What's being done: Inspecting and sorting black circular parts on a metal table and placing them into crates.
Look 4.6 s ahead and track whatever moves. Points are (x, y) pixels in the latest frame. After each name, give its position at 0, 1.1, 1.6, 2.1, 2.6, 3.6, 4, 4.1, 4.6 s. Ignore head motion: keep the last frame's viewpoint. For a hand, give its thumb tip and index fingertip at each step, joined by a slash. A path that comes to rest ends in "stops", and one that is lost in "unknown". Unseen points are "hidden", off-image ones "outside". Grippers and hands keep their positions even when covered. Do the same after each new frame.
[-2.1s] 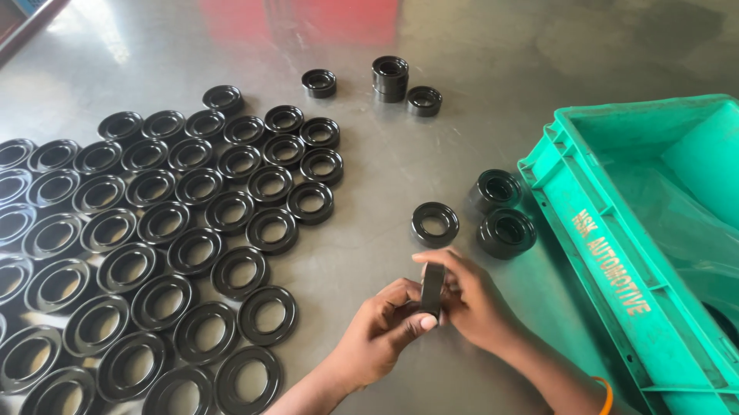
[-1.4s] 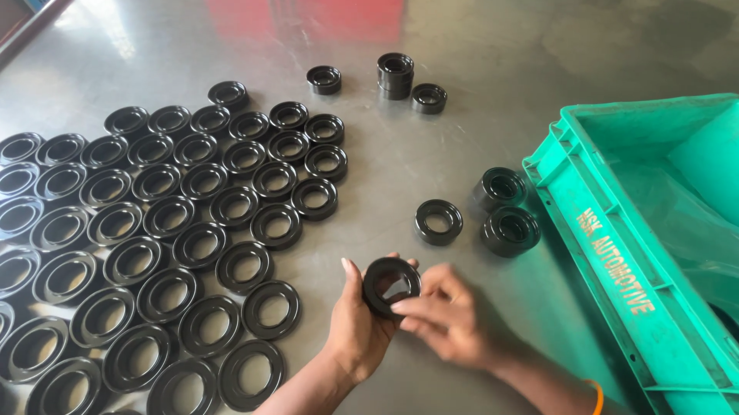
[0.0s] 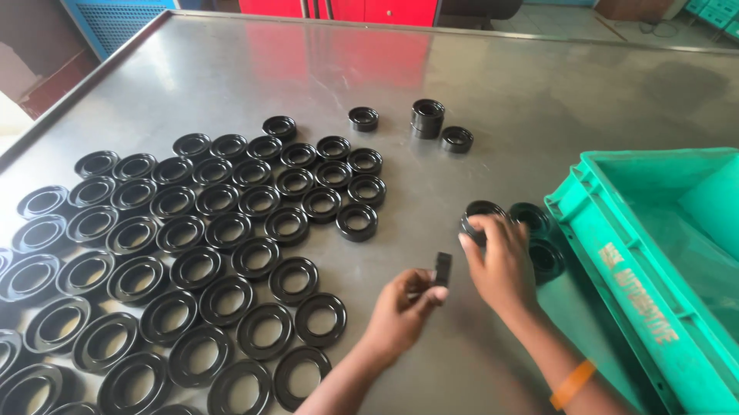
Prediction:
black ring seal: (442, 274) (456, 283) (431, 276) (426, 296) (479, 260) stops
black ring seal: (357, 220) (357, 220) (357, 220) (357, 220) (357, 220) (451, 284) (449, 288) (449, 289) (431, 283)
left hand: (440, 288)/(434, 281) (456, 312)/(455, 307) (401, 268)/(430, 274) (378, 269)/(424, 277) (385, 261)/(369, 221) (454, 310)/(451, 308) (454, 313)/(453, 316) (451, 311)/(453, 314) (404, 274)/(433, 283)
right hand: (465, 241)/(474, 226) (457, 289)/(444, 257) (439, 289)/(432, 279) (417, 328)/(414, 282) (458, 280)/(476, 279) (458, 286)/(444, 263) (447, 296)/(438, 268) (453, 295)/(441, 261) (439, 295)/(429, 289)

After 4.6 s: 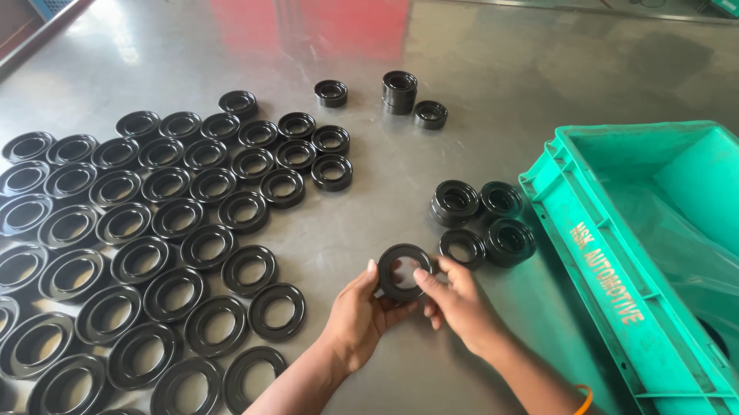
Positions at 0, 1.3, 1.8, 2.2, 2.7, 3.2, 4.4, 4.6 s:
black ring seal: (405, 272) (447, 240) (460, 240) (464, 243) (468, 236) (464, 231) (471, 229) (471, 229)
black ring seal: (331, 172) (331, 172) (331, 172) (335, 234) (332, 244) (332, 244) (400, 257) (399, 283)
black ring seal: (330, 138) (330, 138) (336, 150) (340, 193) (333, 224) stops
black ring seal: (297, 124) (307, 126) (306, 131) (317, 166) (340, 197) stops
black ring seal: (238, 103) (238, 103) (238, 103) (238, 103) (238, 103) (269, 109) (261, 128) (261, 128)
black ring seal: (221, 126) (221, 126) (221, 126) (221, 126) (221, 126) (227, 125) (264, 172) (264, 172)
left hand: (378, 262)/(409, 271) (338, 148)/(314, 130) (327, 158)/(318, 131) (330, 200)/(331, 168) (307, 134)/(279, 96) (287, 127)/(265, 108) (405, 274)/(399, 265) (410, 312)/(410, 296)
right hand: (415, 283)/(406, 277) (427, 267)/(442, 256) (434, 266)/(444, 237) (442, 267)/(447, 236) (445, 263)/(452, 232) (442, 263)/(449, 230) (430, 257)/(433, 243) (409, 276)/(400, 266)

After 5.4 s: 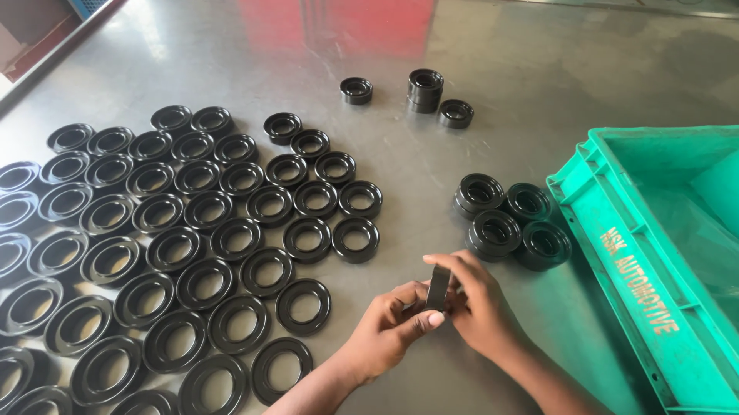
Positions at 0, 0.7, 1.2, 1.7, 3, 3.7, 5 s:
black ring seal: (439, 290) (395, 290) (404, 306) (455, 262) (465, 258) (465, 258) hidden
black ring seal: (354, 237) (354, 237) (354, 237) (364, 248) (430, 278) (399, 293) (527, 268)
black ring seal: (360, 198) (360, 198) (360, 198) (360, 198) (360, 198) (360, 198) (417, 265)
left hand: (438, 312)/(441, 313) (352, 261)/(403, 266) (367, 262)/(407, 280) (368, 272)/(365, 255) (434, 308)/(433, 296) (352, 262)/(411, 266) (413, 278)/(414, 277)
right hand: (449, 291)/(430, 257) (411, 324)/(405, 296) (392, 334)/(396, 292) (432, 278)/(444, 274) (436, 277)/(423, 260) (409, 313)/(406, 280) (479, 274)/(503, 246)

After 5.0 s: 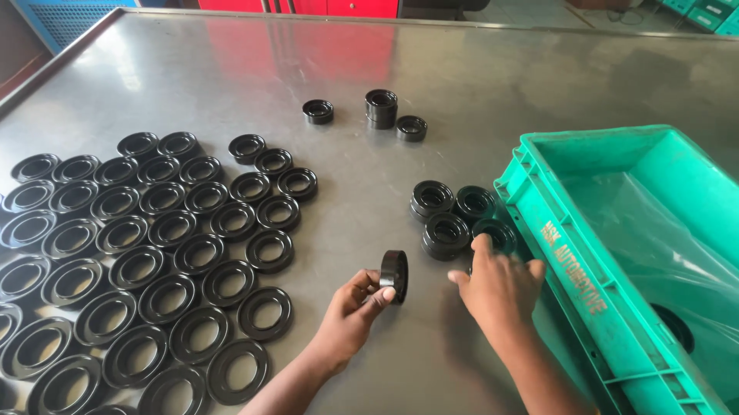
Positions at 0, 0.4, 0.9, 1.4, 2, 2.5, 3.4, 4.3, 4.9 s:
black ring seal: (394, 277) (409, 293) (415, 295) (384, 294) (383, 297) (454, 281) (461, 285) (461, 285) hidden
black ring seal: (269, 249) (269, 249) (269, 249) (269, 249) (269, 249) (315, 254) (405, 288) (396, 299) (366, 298)
left hand: (392, 290)/(393, 290) (410, 318)/(408, 309) (419, 326)/(415, 318) (351, 274)/(395, 283) (349, 269)/(378, 286) (321, 274)/(316, 264) (414, 318)/(413, 307) (407, 321)/(408, 309) (330, 268)/(384, 266)
right hand: (457, 285)/(479, 257) (415, 293)/(400, 268) (422, 295)/(408, 271) (400, 301)/(397, 277) (382, 336)/(368, 308) (428, 288)/(429, 278) (425, 287)/(408, 260) (400, 290)/(394, 262) (377, 324)/(379, 288)

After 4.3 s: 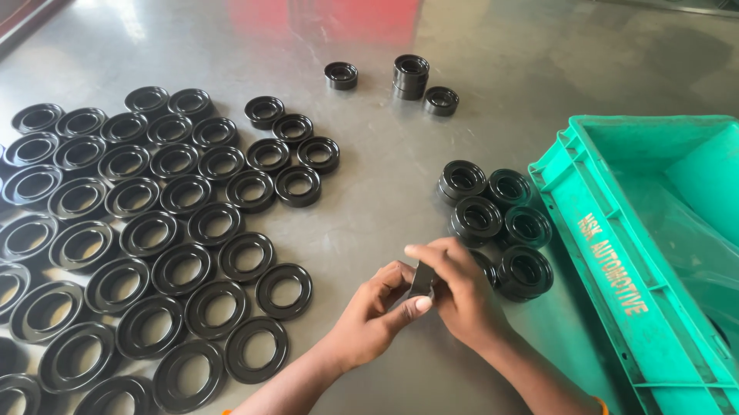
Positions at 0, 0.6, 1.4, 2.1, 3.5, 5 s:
black ring seal: (423, 282) (388, 279) (473, 264) (475, 251) stops
black ring seal: (298, 184) (298, 184) (302, 198) (400, 243) (426, 273) (371, 279)
left hand: (428, 304)/(428, 291) (346, 245)/(402, 245) (333, 231)/(310, 199) (396, 256)/(391, 250) (430, 303)/(430, 294) (327, 254)/(306, 272)
right hand: (420, 271)/(415, 242) (396, 305)/(400, 268) (446, 280)/(456, 252) (428, 259)/(426, 233) (430, 279)/(420, 244) (370, 313)/(359, 292)

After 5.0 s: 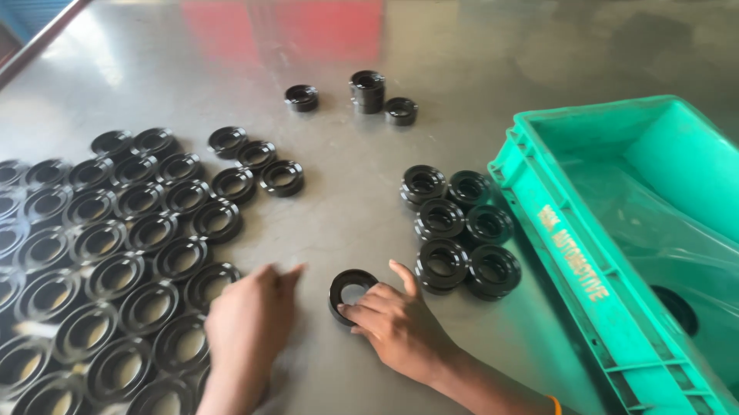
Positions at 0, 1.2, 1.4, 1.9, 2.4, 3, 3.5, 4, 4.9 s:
black ring seal: (353, 295) (389, 237) (389, 237) (389, 237) (389, 237) (389, 237) (389, 237) hidden hidden
black ring seal: hidden (404, 284) (404, 284) (398, 289) (395, 287) (355, 293) (355, 284) (393, 232) (397, 193)
black ring seal: (212, 287) (212, 287) (212, 287) (212, 287) (212, 287) (212, 287) (212, 287) (230, 277) (369, 251)
left hand: (307, 276)/(289, 295) (406, 316)/(409, 306) (404, 314)/(407, 300) (398, 315)/(406, 302) (397, 313)/(404, 304) (318, 266)/(370, 263) (321, 258)/(347, 266) (260, 276)/(241, 283) (377, 271)/(374, 268)
right hand: (356, 330)/(343, 309) (407, 296)/(393, 257) (407, 286)/(391, 257) (405, 279)/(385, 247) (399, 297)/(388, 270) (372, 329)/(364, 302) (354, 326)/(337, 297) (384, 251)/(374, 232) (394, 258)/(380, 254)

